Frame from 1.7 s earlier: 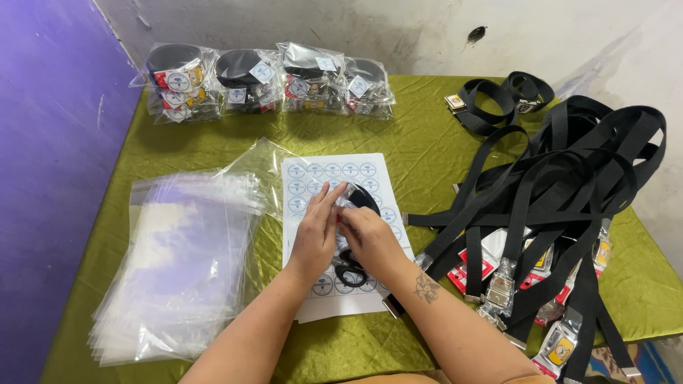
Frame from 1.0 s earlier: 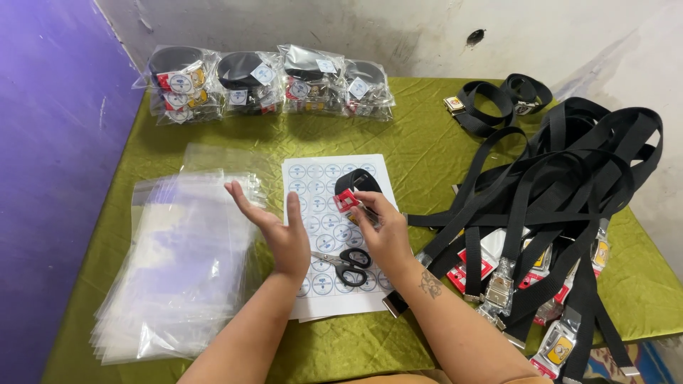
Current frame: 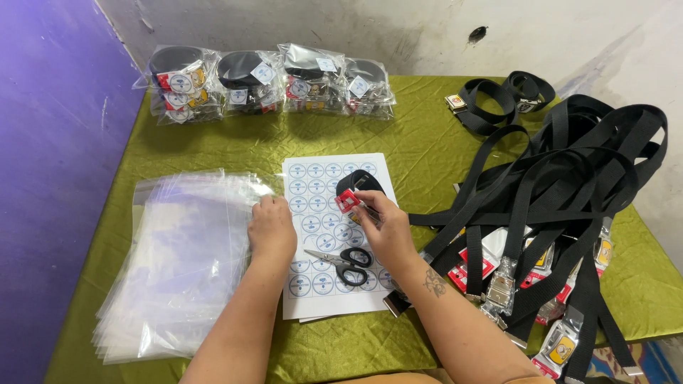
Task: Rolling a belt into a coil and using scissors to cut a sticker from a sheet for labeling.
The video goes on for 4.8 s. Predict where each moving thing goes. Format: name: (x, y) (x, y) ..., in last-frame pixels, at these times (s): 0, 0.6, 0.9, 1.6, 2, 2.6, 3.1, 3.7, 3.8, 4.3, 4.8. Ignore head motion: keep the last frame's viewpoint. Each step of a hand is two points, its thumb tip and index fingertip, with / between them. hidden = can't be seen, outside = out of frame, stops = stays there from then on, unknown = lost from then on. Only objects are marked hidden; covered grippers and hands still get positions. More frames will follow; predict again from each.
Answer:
coiled black belt with red tag: (359, 191) (365, 187) (364, 189) (346, 200) (351, 196) (357, 193) (347, 196) (369, 181) (368, 181) (355, 193) (350, 194)
clear plastic bag: (254, 195) (288, 170) (287, 173) (302, 157) (299, 148) (284, 172) (289, 196) (304, 147) (314, 146) (298, 158) (298, 174)
left hand: (287, 215)/(280, 210) (300, 203)/(303, 196) (296, 199)/(306, 187) (314, 219)/(320, 176) (321, 214)/(336, 181) (330, 208)/(344, 188) (346, 221)/(363, 210) (351, 219)/(338, 239) (327, 201)/(325, 202) (330, 202)/(321, 183) (322, 196)/(328, 192)
right hand: (354, 209)/(354, 194) (360, 205)/(361, 190) (359, 207)/(359, 192) (342, 228)/(337, 213) (342, 221)/(339, 208) (351, 214)/(355, 183) (348, 222)/(349, 185) (373, 202)/(369, 181) (369, 203)/(367, 182) (349, 218)/(358, 181) (339, 224)/(340, 192)

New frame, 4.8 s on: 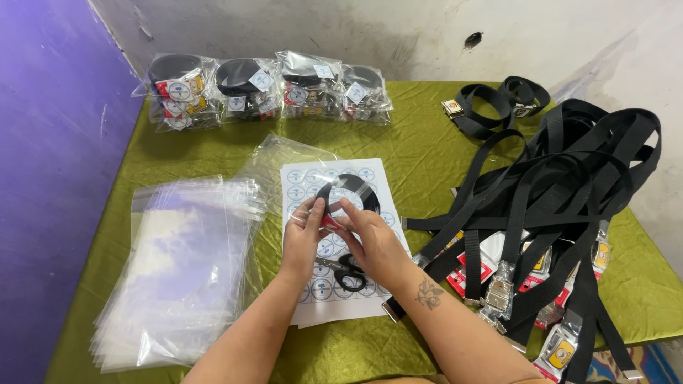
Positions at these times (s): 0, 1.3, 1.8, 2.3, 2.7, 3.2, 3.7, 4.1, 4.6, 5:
coiled black belt with red tag: (348, 199) (341, 207) (341, 203) (322, 193) (332, 193) (325, 194) (337, 196) (339, 193) (337, 197) (344, 191)
clear plastic bag: (297, 179) (302, 185) (292, 175) (282, 173) (280, 160) (279, 156) (297, 152) (293, 155) (318, 175) (335, 179)
left hand: (320, 201)/(327, 197) (323, 209)/(338, 201) (339, 214)/(341, 196) (307, 201)/(318, 186) (331, 208)/(344, 205) (314, 186)/(320, 195) (334, 211)/(334, 194) (339, 212)/(320, 186) (299, 198)/(311, 182) (329, 210)/(323, 187)
right hand: (337, 229)/(338, 197) (323, 245)/(342, 201) (341, 230)/(361, 216) (339, 231)/(337, 212) (338, 227)/(337, 216) (332, 234)/(327, 212) (339, 229)/(336, 213) (346, 226)/(338, 214) (330, 229)/(326, 212) (332, 232)/(337, 210)

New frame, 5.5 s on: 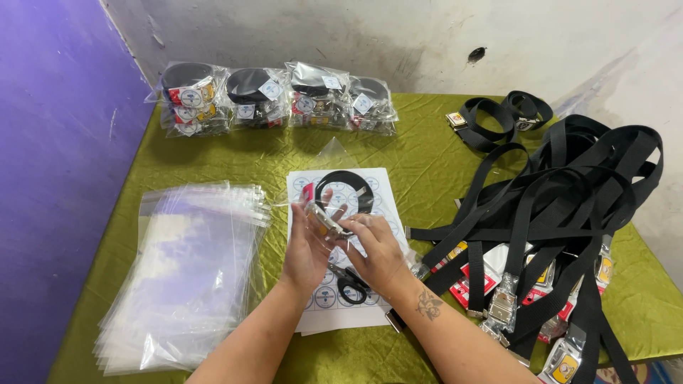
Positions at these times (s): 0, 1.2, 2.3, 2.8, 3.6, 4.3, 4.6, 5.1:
coiled black belt with red tag: (340, 202) (332, 206) (340, 194) (333, 189) (349, 196) (350, 196) (351, 194) (284, 182)
clear plastic bag: (338, 198) (327, 200) (340, 189) (342, 188) (358, 206) (362, 211) (363, 208) (320, 191)
left hand: (290, 202)/(310, 187) (293, 198)/(310, 185) (326, 216)/(309, 187) (322, 216)/(322, 194) (343, 225)/(339, 202) (328, 214)/(333, 200) (339, 217)/(337, 208) (280, 201)/(284, 204)
right hand: (338, 238)/(341, 220) (329, 247)/(329, 226) (346, 238)/(359, 208) (353, 231)/(375, 205) (350, 233)/(354, 207) (348, 235)/(352, 219) (349, 230)/(351, 211) (400, 198)/(373, 201)

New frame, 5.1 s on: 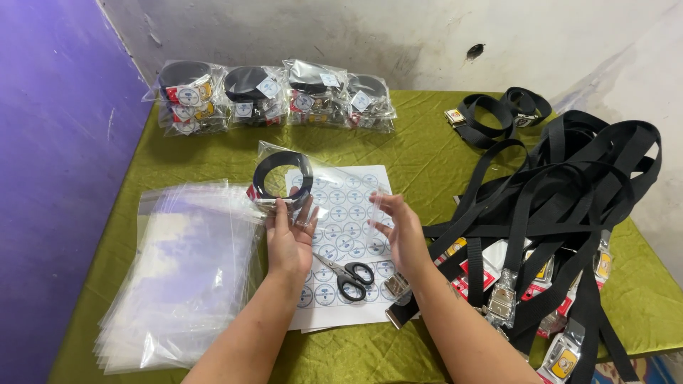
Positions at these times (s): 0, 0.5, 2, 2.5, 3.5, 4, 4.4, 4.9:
coiled black belt with red tag: (282, 180) (329, 188) stops
clear plastic bag: (318, 189) (360, 192) stops
black-handled scissors: (345, 275) (345, 275) (377, 193) (386, 192) (400, 199) (353, 232) (337, 243) (340, 242)
white strip of round blue stickers: hidden hidden hidden hidden (349, 212) (303, 196) (315, 202) (326, 209)
single square-cut blue logo sticker: hidden hidden hidden hidden (372, 217) (328, 187) (341, 196) (351, 203)
left hand: (278, 199)/(282, 203) (337, 211)/(347, 217) (332, 263)/(316, 245) (327, 261)/(322, 245) (349, 219)/(343, 206) (301, 206)/(299, 197) (313, 211)/(313, 205) (324, 217)/(326, 214)
right hand: (398, 195)/(371, 198) (415, 187)/(421, 177) (378, 209)/(378, 198) (376, 209)/(380, 193) (376, 212)/(386, 206) (339, 254)/(345, 244) (332, 267)/(325, 255) (334, 263)/(325, 252)

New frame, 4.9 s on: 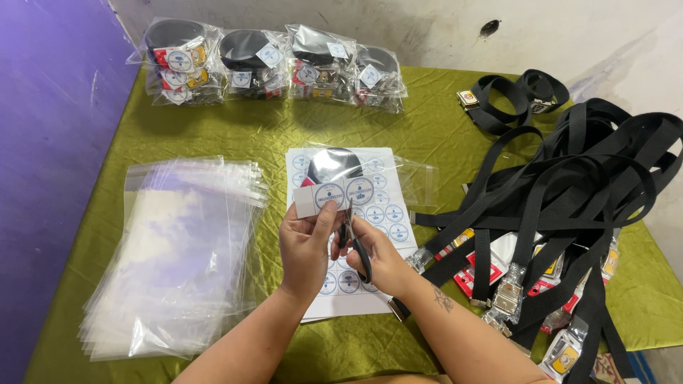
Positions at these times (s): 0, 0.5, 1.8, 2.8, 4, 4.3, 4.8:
black-handled scissors: (351, 237) (353, 237) (346, 234) (346, 233) (343, 232) (360, 236) (361, 251)
white strip of round blue stickers: (332, 196) (333, 197) (327, 197) (325, 197) (310, 189) (286, 175) (315, 188)
single square-cut blue logo sticker: (360, 191) (361, 192) (356, 190) (354, 190) (335, 208) (311, 199) (332, 214)
left hand: (331, 205)/(331, 201) (332, 204)/(333, 199) (327, 208)/(325, 196) (326, 207)/(324, 194) (320, 195)/(314, 184) (299, 180)/(288, 174) (325, 192)/(316, 189)
right hand: (341, 258)/(330, 242) (342, 256)/(332, 241) (332, 249)/(334, 250) (332, 247)/(337, 250) (328, 248)/(337, 252) (370, 250)/(372, 234) (373, 255)/(370, 237)

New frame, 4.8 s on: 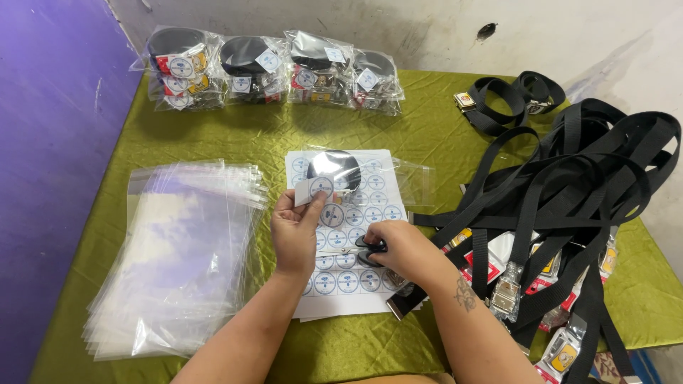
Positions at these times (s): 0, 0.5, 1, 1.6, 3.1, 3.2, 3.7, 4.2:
coiled black belt with red tag: (333, 175) (333, 175) (333, 175) (333, 175) (327, 181) (328, 182) (336, 190) (340, 189)
clear plastic bag: (368, 178) (368, 178) (368, 178) (365, 180) (348, 197) (348, 198) (354, 203) (357, 203)
white strip of round blue stickers: (315, 190) (322, 192) (292, 181) hidden hidden hidden hidden hidden
single square-cut blue logo sticker: (332, 215) (337, 219) (468, 159) (411, 188) (347, 204) stops
left hand: (325, 193)/(315, 191) (334, 197)/(326, 195) (300, 182)/(298, 180) (314, 214)/(300, 191) (391, 251)/(383, 224) (384, 247)/(383, 227) (400, 258)/(400, 243) (296, 199)/(287, 196)
right hand: (373, 256)/(369, 238) (365, 227)/(355, 223) (468, 170)/(480, 153) (415, 196)/(409, 186) (358, 207)/(357, 203) (354, 205)/(352, 203) (349, 212)/(347, 210) (353, 205)/(352, 199)

